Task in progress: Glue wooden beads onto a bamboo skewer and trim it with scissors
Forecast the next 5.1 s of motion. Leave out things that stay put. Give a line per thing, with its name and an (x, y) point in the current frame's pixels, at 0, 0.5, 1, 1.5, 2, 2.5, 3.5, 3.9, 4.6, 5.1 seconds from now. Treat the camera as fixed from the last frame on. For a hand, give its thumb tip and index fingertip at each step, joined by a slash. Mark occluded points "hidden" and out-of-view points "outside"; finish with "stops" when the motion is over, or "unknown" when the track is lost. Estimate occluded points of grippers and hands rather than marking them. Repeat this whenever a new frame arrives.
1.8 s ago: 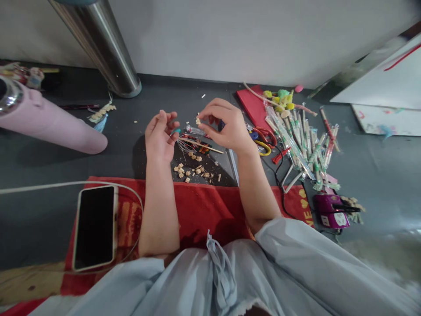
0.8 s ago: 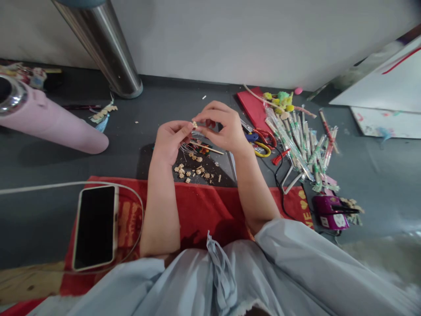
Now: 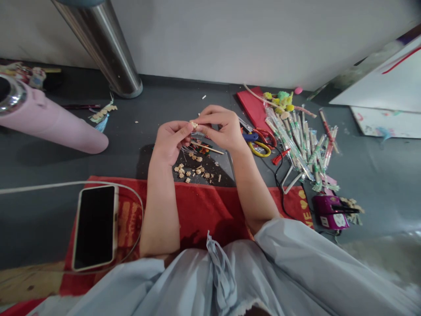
small square wooden bead piece: (194, 125) (192, 122) (193, 122) (192, 122) (192, 124) (190, 122) (190, 122) (182, 119) (177, 119) (188, 122)
left hand: (198, 123)/(192, 130) (196, 120)/(191, 126) (197, 120)/(192, 126) (195, 118)/(192, 128) (196, 121)/(192, 128) (190, 119)/(191, 126) (189, 121)/(189, 125) (181, 114)/(181, 123) (175, 112)/(177, 122) (189, 119)/(189, 126)
right hand: (193, 127)/(191, 129) (193, 123)/(195, 123) (195, 123)/(196, 123) (193, 124)/(195, 123) (195, 123)/(194, 125) (202, 117)/(203, 121) (213, 116)/(213, 119) (223, 108)/(223, 115) (207, 135)/(211, 136) (205, 124)/(208, 126)

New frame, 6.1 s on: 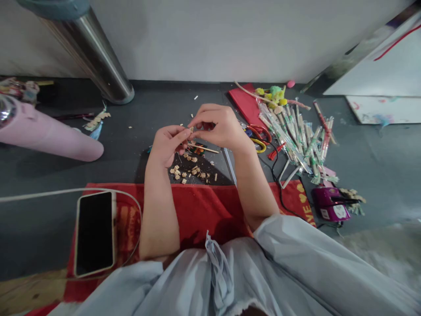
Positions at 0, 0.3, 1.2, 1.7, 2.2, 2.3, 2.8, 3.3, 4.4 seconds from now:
small square wooden bead piece: (191, 130) (191, 130) (189, 125) (188, 126) (191, 130) (192, 130) (186, 126) (180, 122) (213, 156)
left hand: (195, 131)/(188, 135) (195, 133)/(191, 137) (193, 124)/(191, 135) (193, 123)/(190, 136) (194, 129)/(193, 138) (195, 130)/(194, 138) (191, 122)/(191, 133) (188, 118)/(183, 123) (217, 152)/(214, 157)
right hand: (190, 131)/(189, 131) (193, 131)/(189, 132) (192, 128)/(188, 127) (193, 130)/(187, 128) (196, 130)/(193, 136) (197, 130)/(195, 136) (216, 128)/(222, 129) (224, 167)/(228, 172) (223, 176)/(224, 179)

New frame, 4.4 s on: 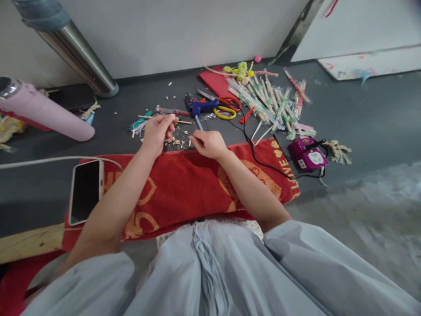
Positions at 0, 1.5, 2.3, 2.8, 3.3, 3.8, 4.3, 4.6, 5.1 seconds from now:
blue hot glue gun: (198, 107) (199, 103) (199, 100) (202, 107) (203, 106) (210, 102) (203, 117) stops
small square wooden bead piece: (175, 118) (177, 127) (180, 127) (185, 130) (189, 131) (174, 123) stops
left hand: (176, 113)/(177, 120) (181, 127)/(178, 131) (180, 123)/(182, 129) (190, 128)/(185, 139) (190, 132)/(187, 137) (175, 122)/(176, 127) (174, 121)/(172, 129) (174, 123)/(169, 132) (175, 122)/(169, 131)
right hand: (189, 137)/(196, 144) (207, 107)/(204, 99) (181, 125)/(194, 126) (181, 130)/(193, 128) (186, 129)/(192, 126) (205, 113)/(200, 125) (202, 128)/(206, 138) stops

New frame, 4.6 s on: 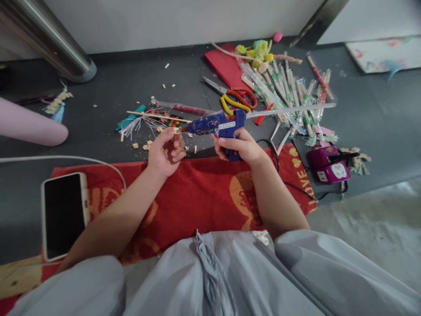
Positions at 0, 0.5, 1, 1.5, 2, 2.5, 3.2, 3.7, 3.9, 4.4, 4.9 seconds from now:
blue hot glue gun: (218, 125) (218, 125) (219, 125) (219, 125) (220, 125) (222, 123) (222, 124) (241, 105) (228, 117) (222, 126) (224, 122)
small square wooden bead piece: (177, 131) (177, 131) (178, 132) (180, 132) (180, 131) (180, 131) (180, 131) (180, 132) (184, 136) (184, 136) (179, 134)
left hand: (178, 127)/(171, 139) (179, 127)/(171, 139) (180, 128)/(172, 140) (182, 129)/(172, 140) (182, 130)/(172, 139) (181, 130)/(174, 139) (182, 134)/(174, 140) (182, 131)/(180, 137) (184, 138)/(180, 141) (184, 140)/(182, 141) (178, 136)/(179, 138)
right hand: (215, 141)/(219, 150) (216, 142)/(220, 149) (217, 142)/(224, 153) (218, 142)/(224, 152) (218, 142)/(226, 153) (221, 141)/(225, 150) (222, 142)/(227, 151) (230, 123)/(228, 119) (232, 128)/(229, 114) (238, 131)/(228, 119) (192, 93)/(191, 94)

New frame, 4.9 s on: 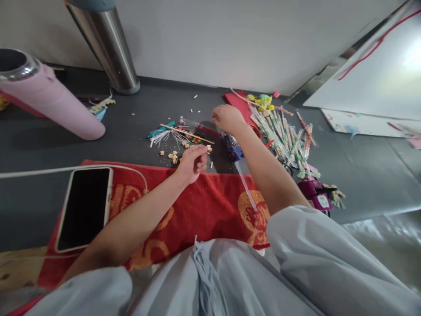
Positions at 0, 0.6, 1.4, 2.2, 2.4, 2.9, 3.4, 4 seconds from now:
small square wooden bead piece: (209, 148) (208, 148) (215, 151) (217, 152) (217, 153) (217, 152) (218, 152) (220, 160)
tiny wooden stick segment: (199, 111) (202, 112) (220, 151) (220, 153) (219, 154) (219, 153) (220, 153) (221, 161)
left hand: (210, 150)/(207, 151) (208, 149)/(205, 151) (218, 151)/(209, 156) (222, 155)/(210, 157) (222, 156)/(211, 157) (223, 155)/(211, 156) (224, 156)/(211, 156) (224, 163)/(214, 160)
right hand: (215, 119)/(212, 119) (205, 113)/(203, 114) (221, 152)/(216, 153) (222, 154)/(218, 154) (223, 153)/(219, 155) (223, 153)/(219, 155) (223, 153)/(219, 155) (221, 166)/(213, 158)

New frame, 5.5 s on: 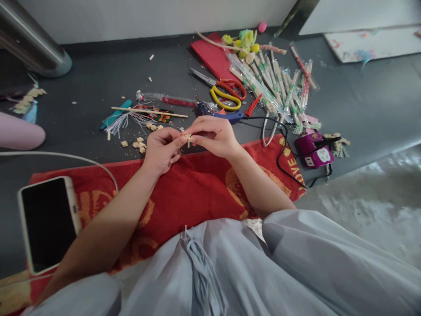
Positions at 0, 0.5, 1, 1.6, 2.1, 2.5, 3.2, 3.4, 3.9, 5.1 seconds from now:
small square wooden bead piece: (187, 137) (187, 137) (187, 133) (191, 133) (192, 135) (192, 134) (197, 127) (200, 122) (200, 126) (192, 136)
tiny wooden stick segment: (189, 137) (189, 137) (188, 133) (192, 133) (193, 135) (193, 134) (198, 127) (201, 122) (201, 126) (194, 136)
left hand: (193, 138)/(180, 140) (192, 138)/(180, 140) (190, 135)/(181, 138) (187, 135)/(188, 129) (188, 137)/(190, 133) (191, 137)/(187, 132) (193, 137)/(185, 133) (193, 137)/(185, 136) (187, 133)/(177, 144) (188, 137)/(188, 139)
right hand: (187, 140)/(182, 137) (187, 141)/(182, 138) (187, 139)/(181, 132) (189, 139)/(188, 133) (189, 140)/(189, 136) (189, 140)/(188, 136) (194, 130)/(192, 128) (197, 126)/(194, 122) (198, 131)/(192, 124) (190, 142)/(188, 138)

